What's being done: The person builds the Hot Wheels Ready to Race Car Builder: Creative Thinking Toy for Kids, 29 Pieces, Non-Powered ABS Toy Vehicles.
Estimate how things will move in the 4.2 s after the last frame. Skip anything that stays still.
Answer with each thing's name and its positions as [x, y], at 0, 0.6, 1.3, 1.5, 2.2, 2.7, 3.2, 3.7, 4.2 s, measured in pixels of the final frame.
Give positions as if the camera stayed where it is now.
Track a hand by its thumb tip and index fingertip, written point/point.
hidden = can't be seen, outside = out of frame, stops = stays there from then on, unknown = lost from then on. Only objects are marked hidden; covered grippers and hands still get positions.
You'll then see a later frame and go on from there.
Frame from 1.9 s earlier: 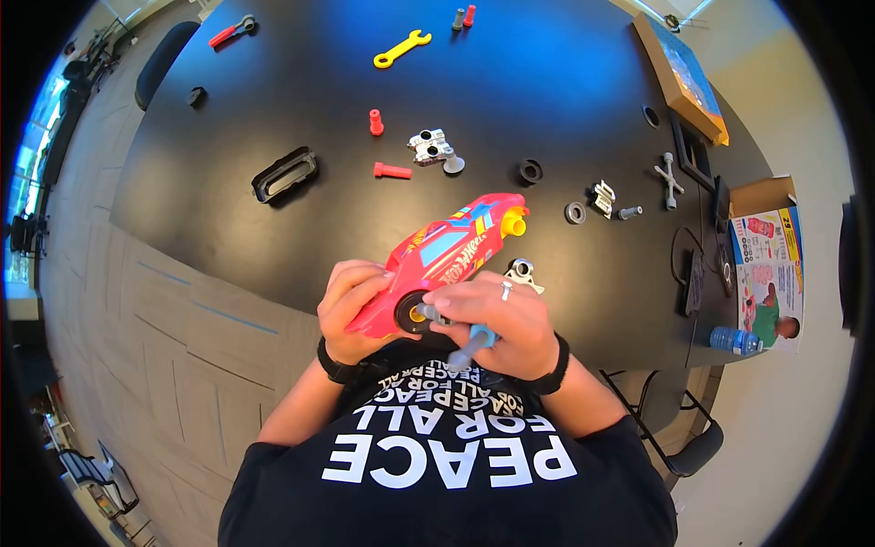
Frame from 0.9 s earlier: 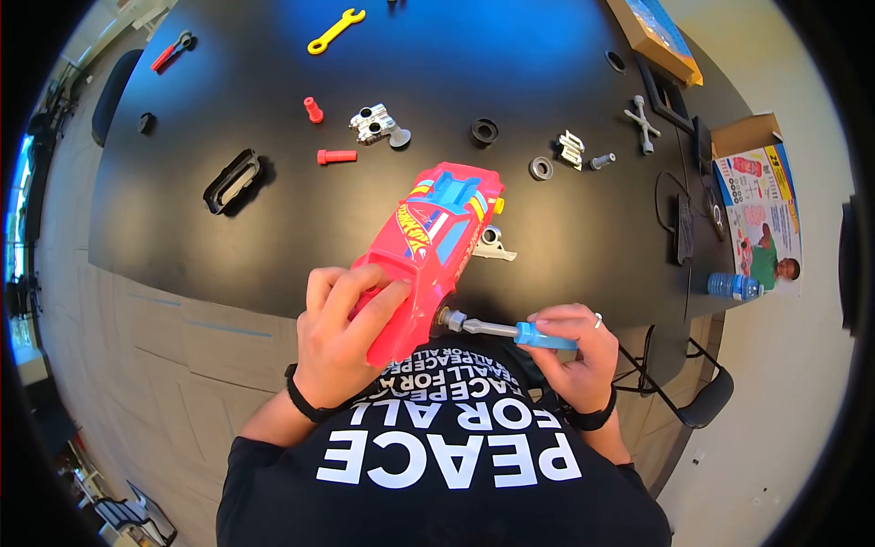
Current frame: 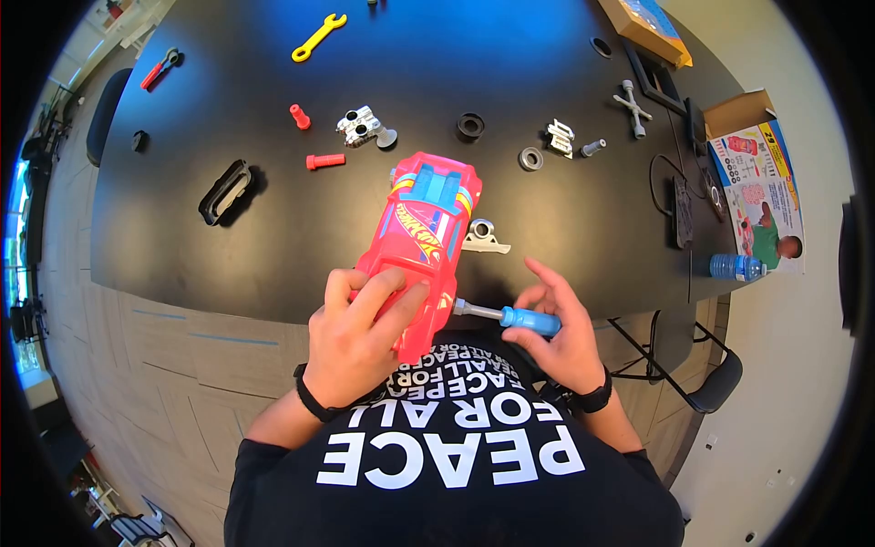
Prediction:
red Hot Wheels toy car: [421, 246] [422, 245] [429, 248] [426, 247] [422, 243] [400, 243] [375, 252] stops
blue-handled screwdriver: [509, 316] [500, 321] [500, 329] [487, 337] [480, 326] [544, 234] [479, 121] [485, 231] [551, 171]
gray bolt: [458, 306] [455, 307] [458, 312] [452, 310] [445, 306] [388, 305] [331, 291] stops
black toy tire: [470, 126] [470, 126] [470, 126] [470, 126] [470, 126] [470, 126] [468, 128] [457, 232] [461, 231]
left hand: [404, 319]/[420, 283] [399, 316]/[419, 282] [405, 320]/[422, 283] [402, 319]/[417, 282] [401, 315]/[407, 279] [382, 311]/[351, 264] [335, 311]/[313, 243] stops
right hand: [511, 322]/[519, 270] [499, 336]/[501, 288] [495, 322]/[494, 321] [480, 332]/[479, 332] [481, 326]/[475, 331] [507, 247]/[522, 222] [467, 138]/[474, 101] [459, 254]/[458, 208] [529, 174]/[547, 149]

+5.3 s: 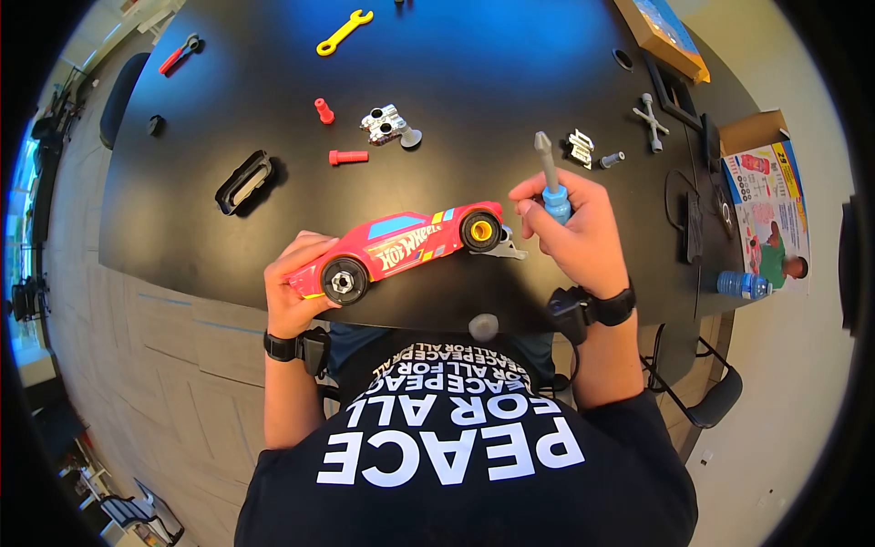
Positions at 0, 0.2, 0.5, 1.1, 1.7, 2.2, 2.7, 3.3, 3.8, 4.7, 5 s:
blue-handled screwdriver: [552, 185] [543, 243] [543, 261] [495, 273] [568, 248] [542, 215] [535, 223] [513, 224] [537, 238] [630, 179] [563, 240]
gray bolt: [342, 282] [340, 280] [334, 281] [337, 280] [339, 282] [341, 285] [342, 287] [342, 288] [342, 289] [344, 289] [350, 303]
gray wheel rim ring: [483, 327] [483, 327] [483, 327] [473, 276] [522, 253] [498, 244] [490, 243] [482, 240] stops
gray bolt: [612, 159] [612, 159] [612, 159] [612, 159] [612, 159] [612, 159] [612, 159] [612, 159] [612, 159] [610, 163] [504, 245]
right hand: [521, 200]/[516, 197] [514, 251]/[513, 251] [515, 265]/[517, 253] [473, 286]/[483, 256] [523, 253]/[525, 235] [501, 233]/[502, 219] [498, 232]/[498, 213] [493, 228]/[499, 215] [497, 240]/[505, 216] [596, 178]/[605, 161] [528, 258]/[516, 243]

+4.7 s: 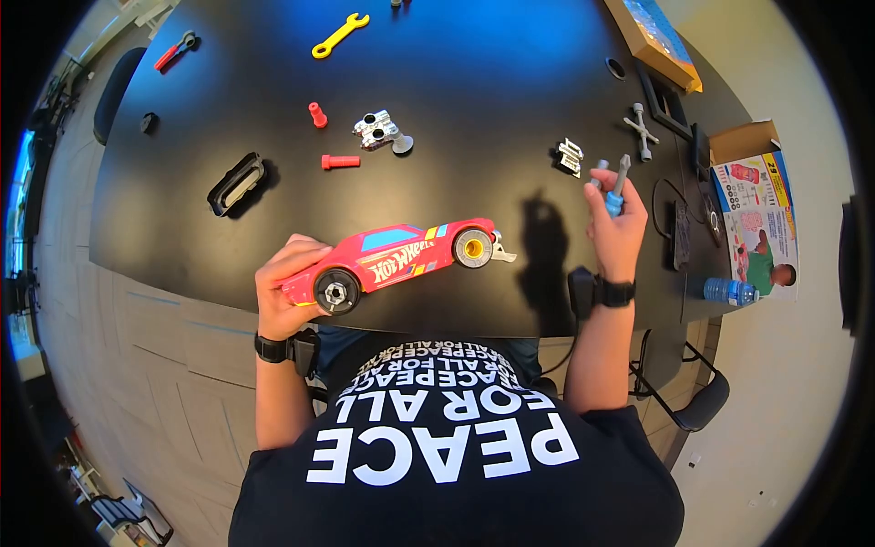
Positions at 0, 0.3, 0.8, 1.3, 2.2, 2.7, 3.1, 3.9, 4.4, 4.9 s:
red Hot Wheels toy car: [388, 258] [391, 261] [395, 270] [396, 269] [412, 274] [410, 273] [408, 272] [411, 275] [412, 277] [404, 242]
blue-handled screwdriver: [618, 189] [550, 249] [534, 246] [536, 270] [546, 275] [535, 276] [536, 271] [528, 280] stops
gray bolt: [335, 293] [341, 307] [374, 334] [398, 333] [417, 343] [416, 342] [416, 342] [417, 344] [417, 345] [399, 309]
black toy tire: [472, 246] [471, 244] [479, 246] [476, 237] [490, 245] [486, 243] [486, 243] hidden hidden hidden
gray wheel rim ring: [473, 248] [471, 246] [480, 248] [478, 237] [493, 245] [489, 244] [488, 243] hidden hidden hidden
gray bolt: [599, 172] [493, 253] [489, 251] [486, 240] [498, 249] [493, 248] stops
left hand: [339, 310]/[327, 246] [345, 307]/[328, 255] [364, 334]/[343, 288] [360, 326]/[359, 290] [378, 333]/[385, 302] stops
right hand: [585, 187]/[594, 170] [516, 266]/[504, 251] [500, 256]/[510, 240] [537, 284]/[537, 247] [554, 284]/[552, 254] [544, 276]/[570, 230] [542, 276]/[570, 230] [536, 276]/[551, 241] [528, 280]/[533, 266] [517, 278]/[529, 264]

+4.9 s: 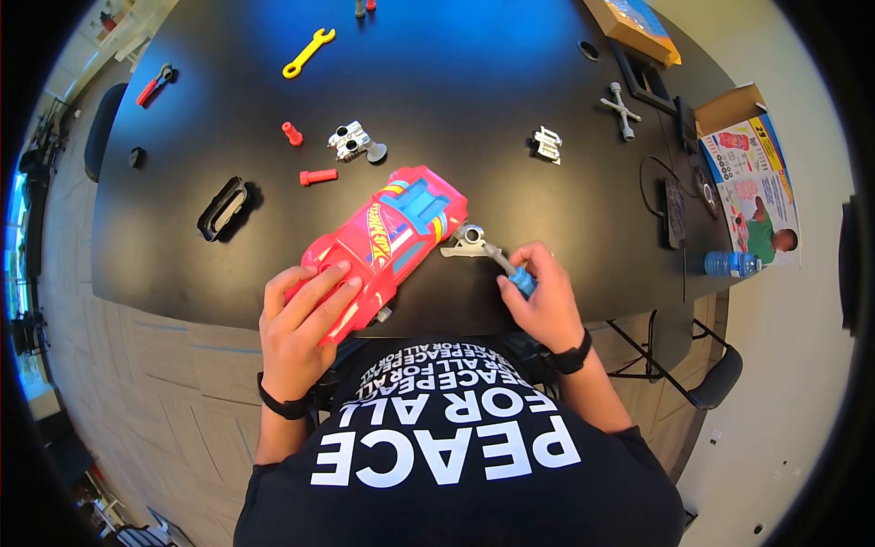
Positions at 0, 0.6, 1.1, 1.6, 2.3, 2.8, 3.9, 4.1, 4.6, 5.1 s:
red Hot Wheels toy car: [381, 249] [380, 241] [351, 246] [420, 265] [352, 299] [331, 297] [350, 302] stops
blue-handled screwdriver: [511, 271] [507, 257] [535, 268] [620, 226] [422, 144] [395, 139] [349, 192] [374, 170] [399, 211] [400, 215]
gray bolt: [383, 315] [365, 306] [363, 329] [362, 359] [314, 369] [301, 365] [319, 370] [317, 369] [324, 369] [325, 371]
black toy tire: hidden hidden hidden [400, 217] [307, 232] [281, 236] [314, 236] [305, 234] [314, 231] [314, 232]
gray wheel rim ring: hidden hidden hidden [383, 219] [294, 235] [270, 239] [302, 239] [294, 238] [302, 232] [303, 235]
gray bolt: [465, 251] [459, 249] [428, 277] [375, 219] [288, 236] [265, 240] [296, 240] [288, 239] [297, 233] [297, 236]
silver bumper with mounting ring: [468, 242] [491, 260] [510, 283] [598, 289] [322, 225] [284, 224] [320, 217] [305, 219] [322, 214] [322, 217]
gray wide-head screw: [376, 152] [376, 152] [376, 152] [376, 152] [376, 152] [360, 162] [348, 214] [346, 225] stops
left hand: [339, 309]/[356, 277] [311, 301]/[341, 270] [363, 277]/[385, 209] [399, 324]/[412, 224] [311, 330]/[343, 255] [292, 326]/[312, 253] [316, 330]/[326, 249] [311, 327]/[319, 250] [313, 323]/[325, 245] [315, 327]/[326, 246]
right hand: [503, 273]/[513, 257] [494, 272]/[500, 240] [514, 283]/[519, 260] [571, 250]/[583, 188] [401, 186]/[397, 155] [383, 163]/[385, 146] [335, 243]/[374, 207] [352, 219]/[377, 179] [428, 222]/[411, 197] [425, 222]/[417, 197]

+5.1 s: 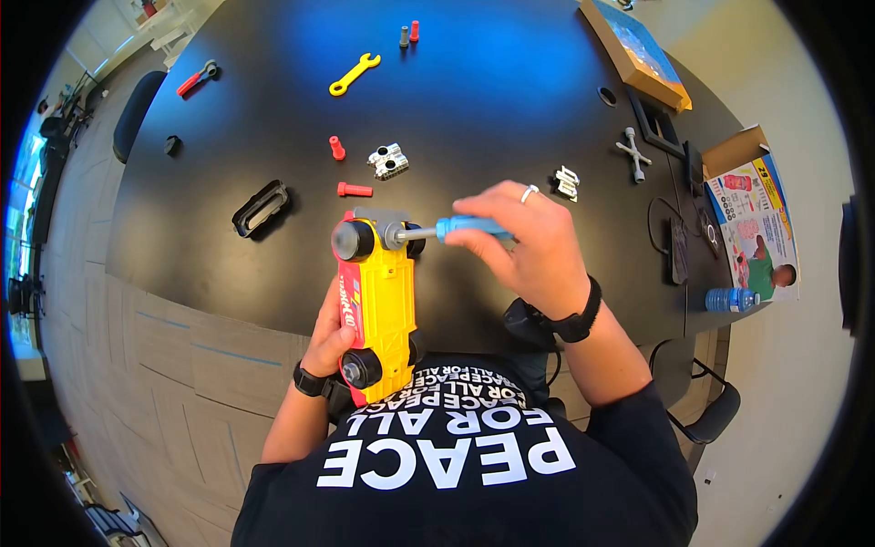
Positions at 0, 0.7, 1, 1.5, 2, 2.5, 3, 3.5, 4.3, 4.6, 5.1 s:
red Hot Wheels toy car: [377, 309] [377, 308] [378, 309] [383, 310] [389, 311] [463, 271] [475, 280] [482, 264] [485, 265] [509, 267] [509, 267]
blue-handled screwdriver: [444, 228] [449, 241] [450, 242] [451, 240] [462, 253] [540, 250] [575, 180] [536, 269] [537, 273] [558, 263] [575, 279]
gray bolt: [350, 371] [352, 372] [353, 372] [360, 378] [367, 383] hidden hidden hidden hidden hidden [470, 304]
black toy tire: [355, 239] [359, 242] [360, 242] [365, 246] [370, 249] [495, 294] hidden hidden hidden hidden hidden
gray wheel rim ring: [344, 241] [349, 242] [351, 242] [357, 247] [363, 251] [497, 296] hidden hidden hidden hidden hidden
gray bolt: [339, 241] [344, 243] [345, 244] [352, 248] [359, 253] [501, 299] [508, 327] [526, 313] [531, 312] hidden hidden
silver bumper with mounting ring: [383, 219] [386, 221] [386, 222] [390, 224] [395, 225] [502, 231] hidden hidden hidden hidden hidden
chrome exhaust pipe piece: [566, 183] [566, 183] [566, 183] [566, 183] [566, 183] [566, 183] [564, 179] [517, 270] [521, 268] [541, 262] [549, 262]
right hand: [464, 238]/[462, 214] [457, 242]/[472, 182] [450, 257]/[466, 200] [451, 246]/[467, 184] [460, 261]/[470, 231] [533, 265]/[545, 249] [566, 184]/[572, 175] [526, 276]/[531, 261] [530, 277]/[537, 264] [545, 271]/[550, 251] [557, 279]/[568, 261]

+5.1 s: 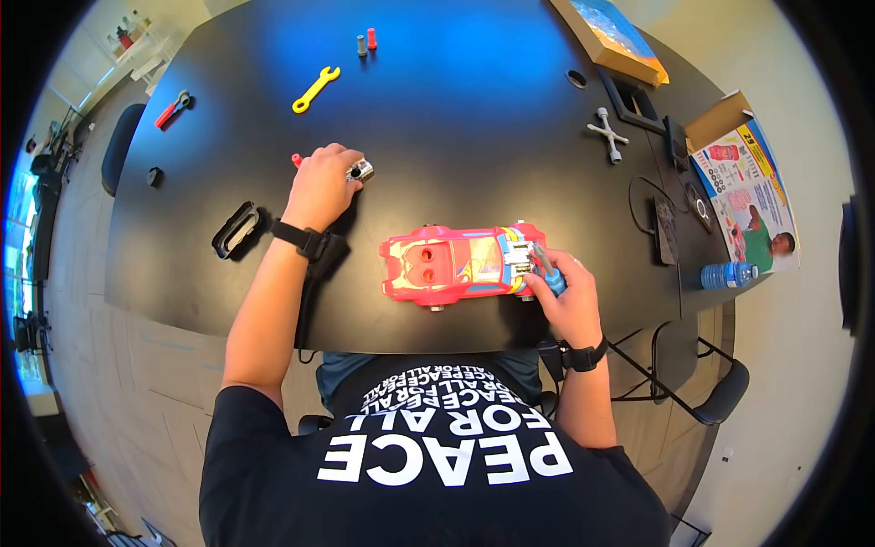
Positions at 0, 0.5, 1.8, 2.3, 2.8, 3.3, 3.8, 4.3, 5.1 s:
blue-handled screwdriver: [548, 271] [546, 273] [569, 240] [442, 231] [450, 227] [435, 225] [431, 228] [576, 229] [539, 248]
chrome engine block with two holes: [357, 170] [429, 263] stops
red bolt: [320, 203] [320, 203] [421, 244] [421, 251] hidden hidden hidden [427, 253] [427, 253]
red bolt: [297, 160] [297, 160] [297, 160] [297, 160] [297, 160] [297, 160] [297, 160] [297, 160] [397, 258]
left hand: [356, 181]/[358, 151] [413, 280]/[433, 240] [423, 243]/[441, 224] [428, 259]/[437, 231] [427, 248]/[447, 226] [425, 246]/[442, 219] [443, 266]/[444, 237] [362, 198]/[350, 146] [395, 246]/[392, 241]
right hand: [529, 272]/[540, 252] [524, 272]/[535, 251] [584, 249]/[606, 225] [447, 233]/[443, 197] [435, 236]/[426, 197] [433, 230]/[424, 197] [422, 233]/[423, 206] [606, 223]/[624, 187] [558, 241]/[574, 206]

